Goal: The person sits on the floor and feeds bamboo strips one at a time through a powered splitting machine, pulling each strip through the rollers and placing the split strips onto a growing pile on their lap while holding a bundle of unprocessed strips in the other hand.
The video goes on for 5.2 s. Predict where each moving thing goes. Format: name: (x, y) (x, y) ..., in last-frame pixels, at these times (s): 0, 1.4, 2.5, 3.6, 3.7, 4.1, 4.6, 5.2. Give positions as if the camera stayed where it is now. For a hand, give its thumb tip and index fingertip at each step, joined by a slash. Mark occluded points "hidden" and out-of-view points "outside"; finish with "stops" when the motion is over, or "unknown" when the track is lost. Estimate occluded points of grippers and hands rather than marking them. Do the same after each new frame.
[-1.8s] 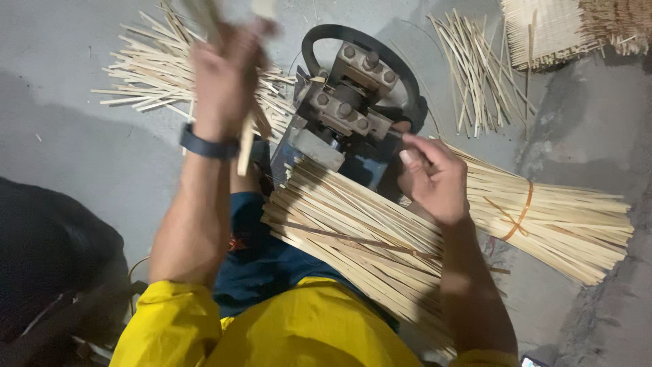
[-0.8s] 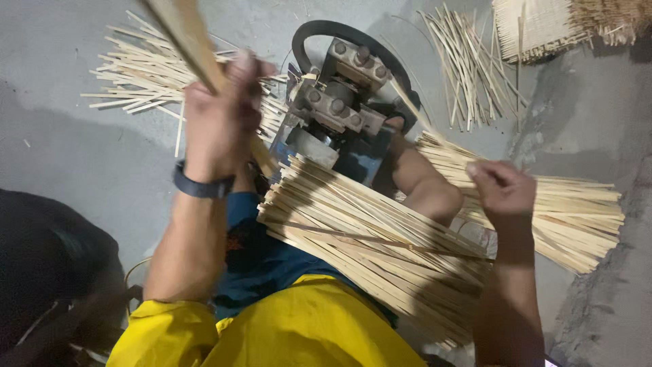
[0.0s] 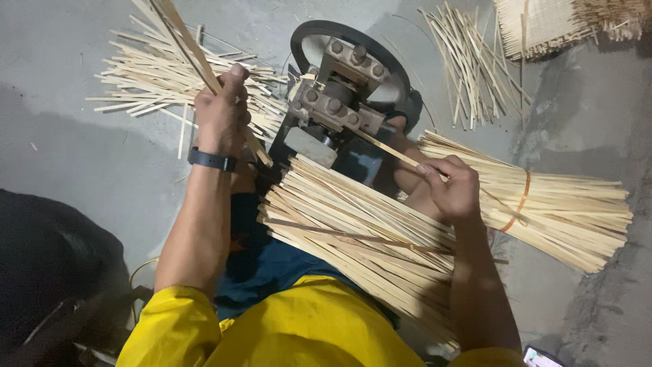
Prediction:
handheld bunch of bamboo strips: (207, 73) (222, 78) (194, 66) (219, 66) (213, 64) (191, 69) (228, 75) (196, 48)
bamboo strip: hidden hidden hidden (247, 64) (233, 54) hidden hidden hidden
bamboo strip: hidden hidden hidden hidden (388, 202) (452, 189) (314, 107) (251, 61)
left hand: (240, 68)/(242, 85) (252, 62)/(257, 80) (208, 49)/(231, 52) (252, 56)/(257, 64) (244, 49)/(249, 59) (196, 49)/(218, 55) (264, 64)/(266, 76) (228, 18)/(243, 32)
right hand: (423, 169)/(423, 162) (440, 178)/(443, 169) (396, 203)/(398, 198) (393, 172)/(397, 165) (382, 200)/(384, 195) (436, 186)/(436, 181) (390, 158)/(394, 145) (392, 149)/(396, 128)

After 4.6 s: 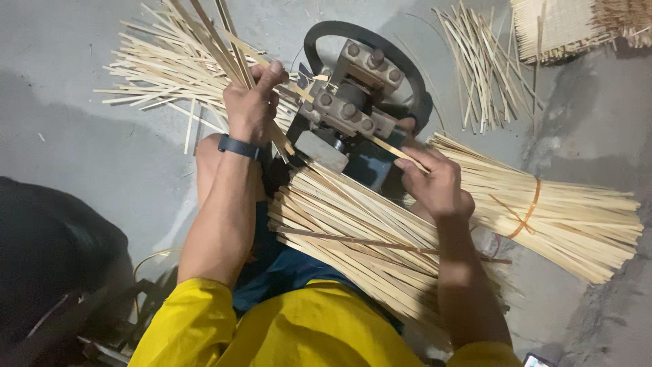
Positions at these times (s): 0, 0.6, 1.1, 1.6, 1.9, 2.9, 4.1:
handheld bunch of bamboo strips: (238, 73) (208, 47) (388, 107) (218, 59) (227, 67) (236, 75) (239, 74)
bamboo strip: (324, 108) (264, 62) (443, 111) (470, 197) (439, 181) hidden hidden
left hand: (275, 63)/(277, 75) (243, 18)/(257, 31) (431, 127)/(432, 123) (236, 24)/(259, 38) (257, 52)/(260, 66) (260, 57)/(268, 68) (269, 62)/(273, 70)
right hand: (400, 163)/(404, 150) (404, 155)/(409, 133) (460, 79)/(441, 77) (466, 196)/(466, 193) (443, 183)/(442, 186) (417, 206)/(417, 200) (414, 217)/(418, 215)

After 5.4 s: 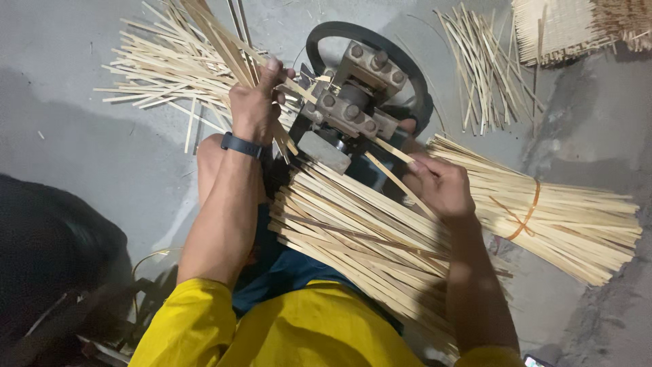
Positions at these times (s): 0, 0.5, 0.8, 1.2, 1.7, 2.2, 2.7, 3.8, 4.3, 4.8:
handheld bunch of bamboo strips: (242, 71) (198, 65) (216, 66) (243, 70) (206, 61) (226, 68) (237, 72) (189, 59) (209, 64) (233, 65)
bamboo strip: (433, 215) (452, 198) (443, 181) (320, 104) (240, 64) hidden hidden hidden hidden hidden
bamboo strip: hidden hidden hidden hidden (416, 207) (463, 198) (315, 101) (235, 71) (245, 69) (260, 52)
bamboo strip: hidden hidden hidden hidden hidden hidden hidden (439, 201) (460, 193) (251, 51)
left hand: (274, 59)/(283, 70) (199, 41)/(222, 46) (240, 45)/(248, 67) (274, 57)/(284, 72) (224, 44)/(243, 51) (250, 47)/(253, 68) (273, 59)/(277, 69) (220, 38)/(227, 45) (237, 48)/(246, 56) (260, 53)/(261, 47)
right hand: (414, 166)/(411, 158) (430, 189)/(429, 187) (412, 167)/(410, 167) (408, 169)/(408, 164) (414, 203)/(415, 202) (440, 186)/(442, 180) (408, 165)/(408, 154) (432, 200)/(430, 195) (426, 176)/(426, 167) (403, 163)/(404, 154)

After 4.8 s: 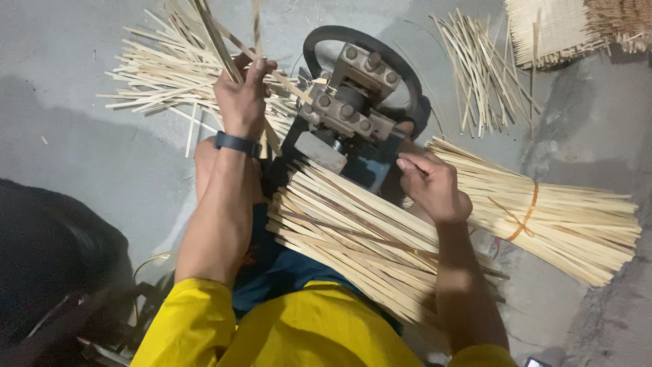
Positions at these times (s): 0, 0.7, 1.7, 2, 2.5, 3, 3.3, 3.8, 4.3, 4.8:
handheld bunch of bamboo strips: (232, 69) (238, 75) (195, 57) (222, 71) (226, 78) (228, 78) (232, 77) (233, 80) (232, 80) (239, 78)
bamboo strip: (259, 56) (316, 38) hidden hidden hidden hidden hidden hidden hidden hidden
bamboo strip: (250, 55) (294, 75) (463, 196) (437, 180) hidden hidden hidden hidden hidden hidden
bamboo strip: hidden hidden hidden hidden hidden (423, 206) (461, 190) (380, 142) hidden hidden
bamboo strip: hidden hidden hidden hidden hidden hidden hidden hidden (421, 202) (433, 177)
left hand: (259, 57)/(259, 51) (289, 66)/(301, 49) (207, 24)/(225, 43) (244, 46)/(250, 67) (246, 54)/(252, 73) (248, 56)/(254, 75) (254, 59)/(257, 78) (254, 59)/(255, 79) (254, 60)/(258, 78) (269, 66)/(272, 75)
right hand: (400, 163)/(401, 155) (387, 71)/(398, 19) (463, 191)/(465, 193) (422, 170)/(423, 172) (390, 206)/(389, 202) (414, 196)/(419, 203) (452, 180)/(454, 180) (416, 178)/(430, 167) (414, 203)/(415, 201) (430, 173)/(428, 172)

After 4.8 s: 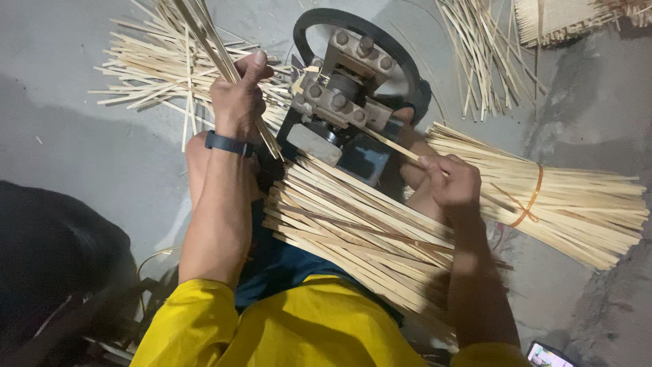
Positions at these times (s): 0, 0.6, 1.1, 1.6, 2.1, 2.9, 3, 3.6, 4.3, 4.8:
handheld bunch of bamboo strips: (228, 69) (191, 54) (338, 106) (186, 59) (215, 69) (219, 73) (220, 75) (228, 69) (166, 51) (337, 108)
bamboo strip: (433, 166) (232, 44) (398, 117) (466, 182) (377, 136) hidden hidden hidden hidden hidden
bamboo strip: hidden hidden hidden hidden hidden (408, 199) (433, 199) (367, 127) (207, 72) (459, 97)
left hand: (258, 55)/(263, 64) (220, 28)/(224, 39) (366, 144)/(372, 145) (208, 28)/(224, 34) (237, 51)/(248, 62) (244, 56)/(254, 67) (243, 55)/(253, 66) (262, 57)/(266, 61) (179, 27)/(205, 29) (356, 132)/(369, 135)
right hand: (430, 161)/(428, 161) (400, 175)/(403, 170) (426, 98)/(420, 78) (471, 173)/(476, 176) (412, 164)/(415, 158) (405, 197)/(406, 195) (429, 191)/(429, 190) (415, 160)/(415, 146) (397, 175)/(396, 164) (452, 102)/(433, 95)

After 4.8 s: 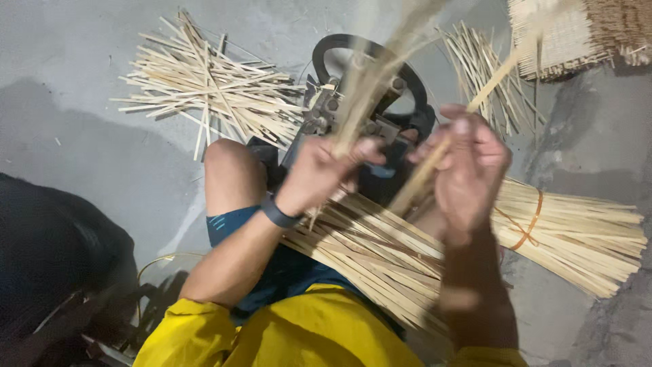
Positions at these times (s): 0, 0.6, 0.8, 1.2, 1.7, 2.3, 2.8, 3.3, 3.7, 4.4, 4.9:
handheld bunch of bamboo strips: (351, 122) (238, 77) (242, 82) (245, 87) (246, 87) (250, 86) (247, 80) (203, 69) (356, 122) (227, 76) (231, 85)
bamboo strip: (464, 117) (452, 192) (422, 177) hidden hidden hidden hidden hidden hidden hidden hidden
bamboo strip: hidden hidden hidden hidden (415, 212) (466, 203) (307, 100) (236, 73) (422, 139) (445, 187) hidden
left hand: (368, 144)/(379, 148) (264, 62)/(271, 77) (269, 68)/(272, 80) (269, 71)/(273, 86) (272, 73)/(273, 86) (279, 74)/(282, 83) (277, 69)/(283, 74) (222, 51)/(243, 52) (377, 162)/(383, 163) (250, 58)/(264, 68) (254, 67)/(263, 80)
right hand: (457, 122)/(440, 115) (441, 184)/(447, 184) (423, 178)/(422, 175) (397, 211)/(398, 208) (401, 207)/(404, 199) (445, 182)/(443, 181) (411, 200)/(414, 196) (402, 203)/(408, 194) (434, 130)/(427, 111) (439, 184)/(439, 199) (409, 214)/(413, 209)

